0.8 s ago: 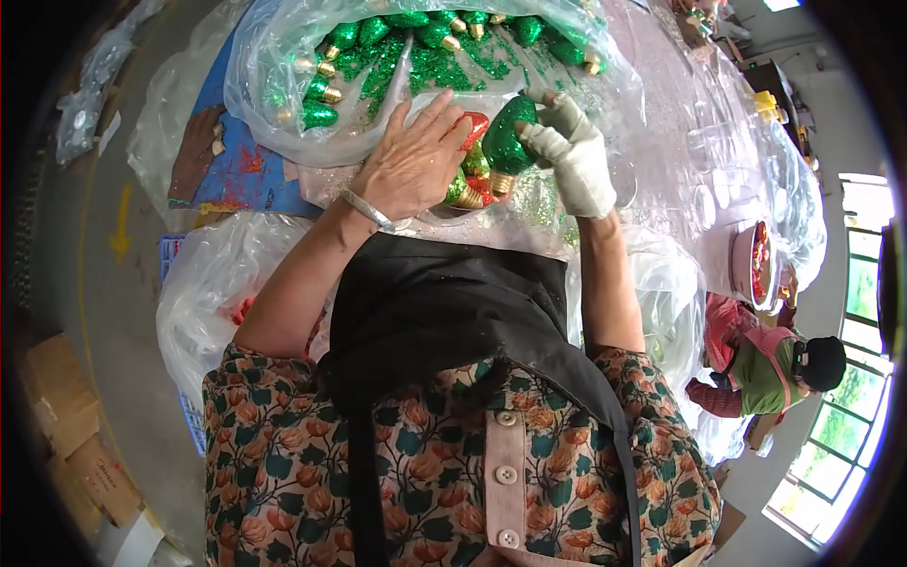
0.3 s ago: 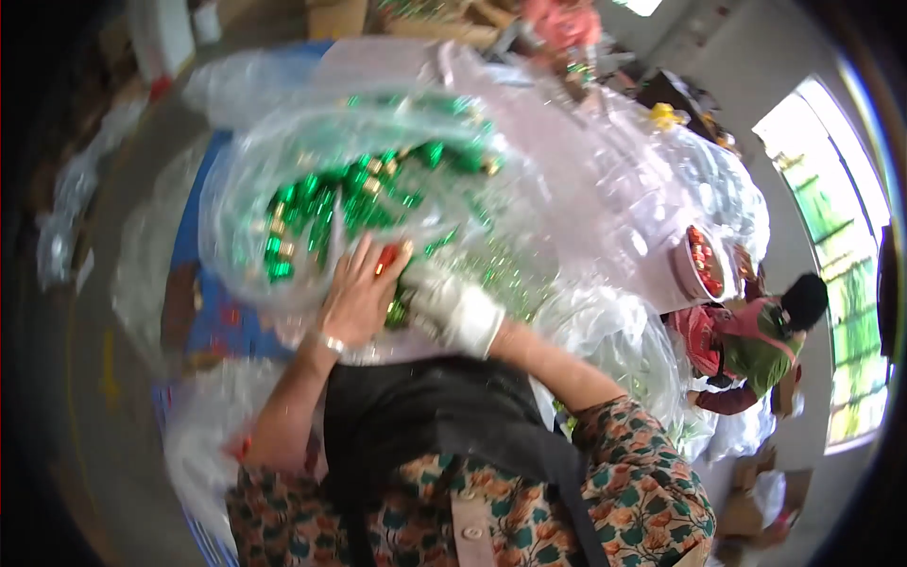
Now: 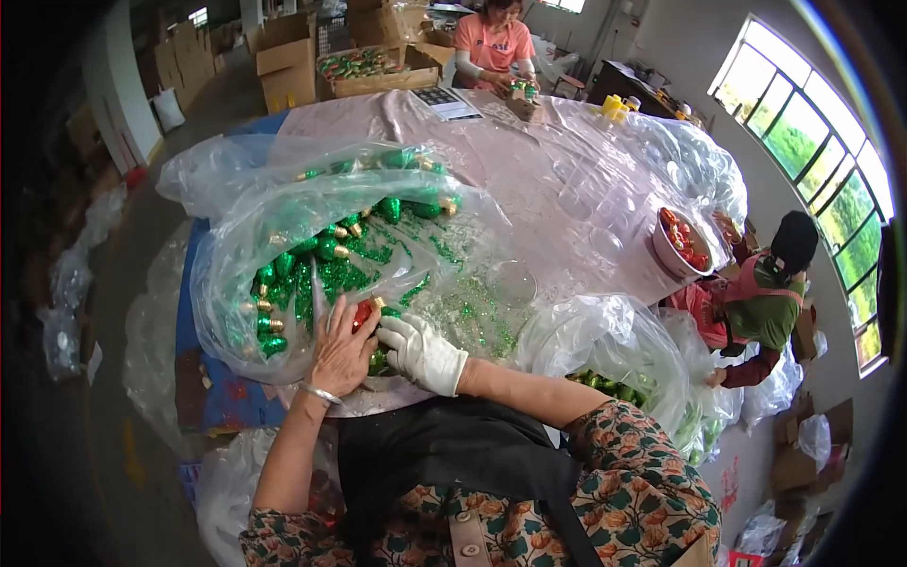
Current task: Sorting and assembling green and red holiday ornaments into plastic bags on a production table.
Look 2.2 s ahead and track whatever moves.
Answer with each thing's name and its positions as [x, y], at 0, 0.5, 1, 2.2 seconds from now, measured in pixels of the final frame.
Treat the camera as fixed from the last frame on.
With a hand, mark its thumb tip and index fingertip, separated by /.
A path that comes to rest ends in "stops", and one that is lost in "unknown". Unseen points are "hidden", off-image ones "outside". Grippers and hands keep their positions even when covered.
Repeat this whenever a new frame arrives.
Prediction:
clear pack of red and green ornaments: [373, 337] [482, 164] [502, 159] [435, 179]
left hand: [373, 341]/[373, 308] [336, 379]/[335, 365] [350, 404]/[340, 398] [324, 520]/[321, 518]
right hand: [397, 366]/[394, 351] [511, 172]/[510, 164] [508, 152]/[515, 149] [468, 299]/[452, 285]

